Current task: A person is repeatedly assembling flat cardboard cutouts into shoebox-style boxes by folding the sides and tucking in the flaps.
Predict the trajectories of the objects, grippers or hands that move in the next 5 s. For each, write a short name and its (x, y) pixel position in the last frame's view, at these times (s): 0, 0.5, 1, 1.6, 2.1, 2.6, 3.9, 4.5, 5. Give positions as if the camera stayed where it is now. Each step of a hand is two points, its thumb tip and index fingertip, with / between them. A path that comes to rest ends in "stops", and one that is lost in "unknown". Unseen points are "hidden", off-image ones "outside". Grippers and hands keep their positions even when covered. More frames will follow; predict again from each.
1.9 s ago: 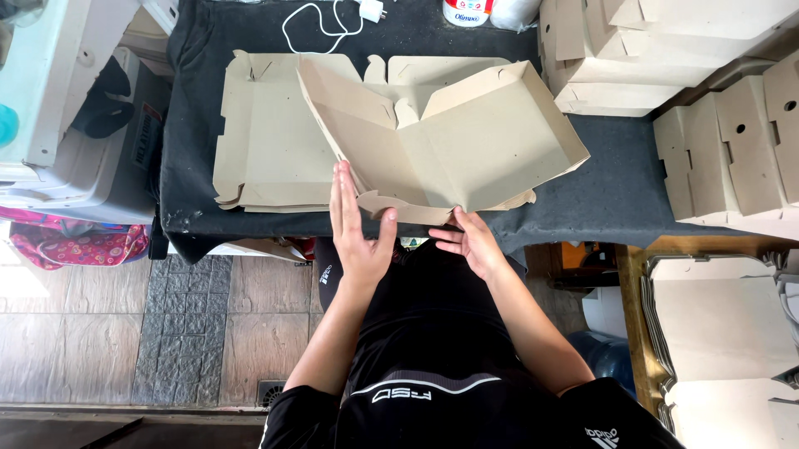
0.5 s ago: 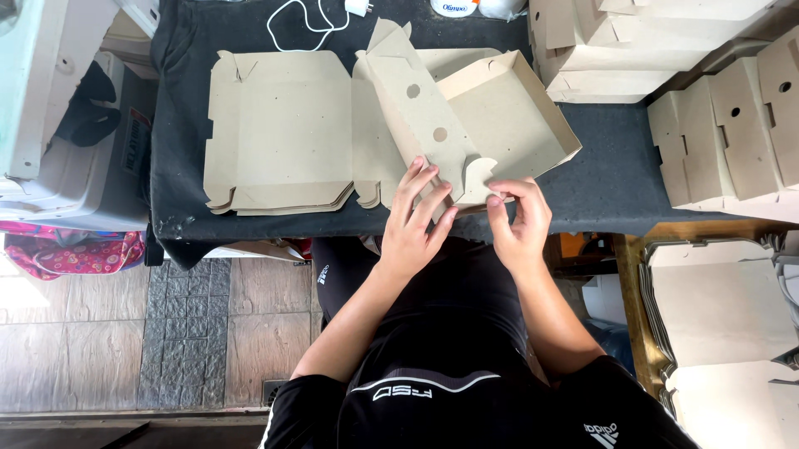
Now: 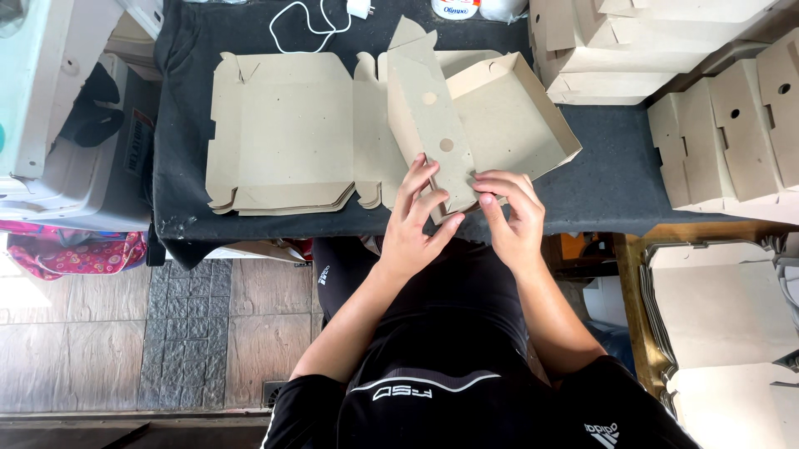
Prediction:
brown cardboard box: (468, 125) (467, 125) (461, 130) (462, 142) (468, 147) (470, 149) (469, 147) (445, 156) (473, 123)
left hand: (463, 212)/(449, 192) (460, 216)/(439, 202) (453, 221)/(421, 209) (461, 248)/(433, 236) (472, 256)/(446, 249) (472, 256)/(448, 246) (458, 247)/(435, 239) (439, 269)/(407, 259) (391, 225)/(348, 205)
right hand: (483, 191)/(474, 182) (474, 198)/(474, 192) (463, 208)/(464, 204) (469, 108)/(467, 89) (455, 37)/(450, 35) (469, 79)/(450, 55) (456, 78)/(462, 61) (423, 85)/(433, 74) (393, 154)/(388, 159)

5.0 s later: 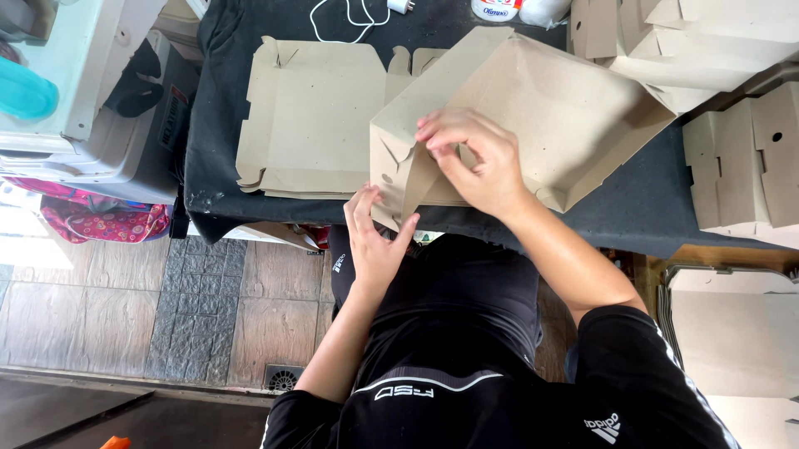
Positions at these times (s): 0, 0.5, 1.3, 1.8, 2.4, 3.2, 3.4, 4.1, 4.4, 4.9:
brown cardboard box: (512, 118) (504, 136) (494, 140) (495, 143) (495, 145) (489, 143) (497, 141) (503, 143) (507, 137) (493, 134)
left hand: (417, 215)/(376, 192) (396, 195)/(386, 172) (386, 211)/(380, 193) (385, 210)/(378, 192) (413, 205)/(385, 177) (403, 215)/(363, 171) (402, 214)/(351, 177) (413, 235)/(376, 184) (437, 219)/(408, 173) (449, 215)/(439, 178)
right hand: (430, 142)/(426, 146) (421, 183)/(405, 180) (496, 83)/(480, 75) (489, 85)/(469, 76) (467, 92)/(466, 75) (558, 68)/(550, 53) (633, 77)/(626, 64) (590, 197)/(587, 166) (545, 212)/(549, 163) (494, 225)/(508, 172)

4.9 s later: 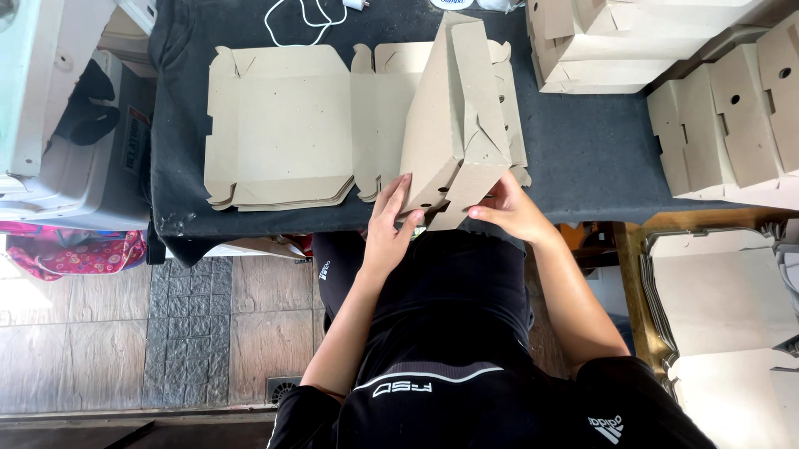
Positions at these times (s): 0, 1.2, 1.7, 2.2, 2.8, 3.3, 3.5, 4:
brown cardboard box: (456, 125) (455, 131) (557, 162) (613, 173) (621, 154) stops
left hand: (422, 210)/(407, 174) (432, 211)/(400, 176) (508, 207)/(485, 180) (558, 223)/(541, 177) (562, 218)/(551, 184) (481, 206)/(487, 184) (451, 196)/(456, 175) (444, 177)/(438, 175)
right hand: (469, 215)/(477, 161) (498, 196)/(507, 168) (617, 212)/(628, 201) (656, 232)/(685, 222) (648, 215)/(666, 212) (623, 206)/(637, 201) (591, 196)/(603, 190) (520, 194)/(526, 182)

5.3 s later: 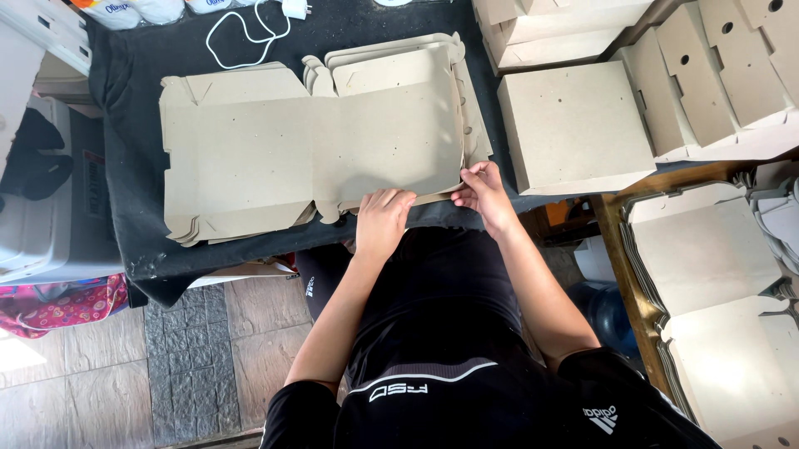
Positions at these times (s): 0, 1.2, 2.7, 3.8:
left hand: (411, 201)/(411, 200) (424, 215)/(433, 214) (410, 228)/(416, 226) (431, 181)/(439, 174)
right hand: (464, 172)/(470, 171) (457, 49)/(467, 18) (444, 79)/(432, 57) (468, 140)/(454, 137)

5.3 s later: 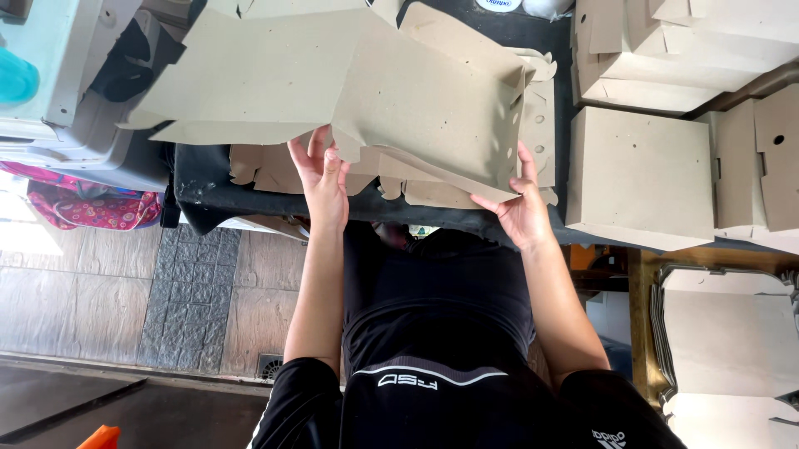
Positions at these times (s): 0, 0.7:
brown cardboard box cutout: (356, 87) (377, 112)
left hand: (328, 153)/(295, 132) (344, 149)/(332, 139)

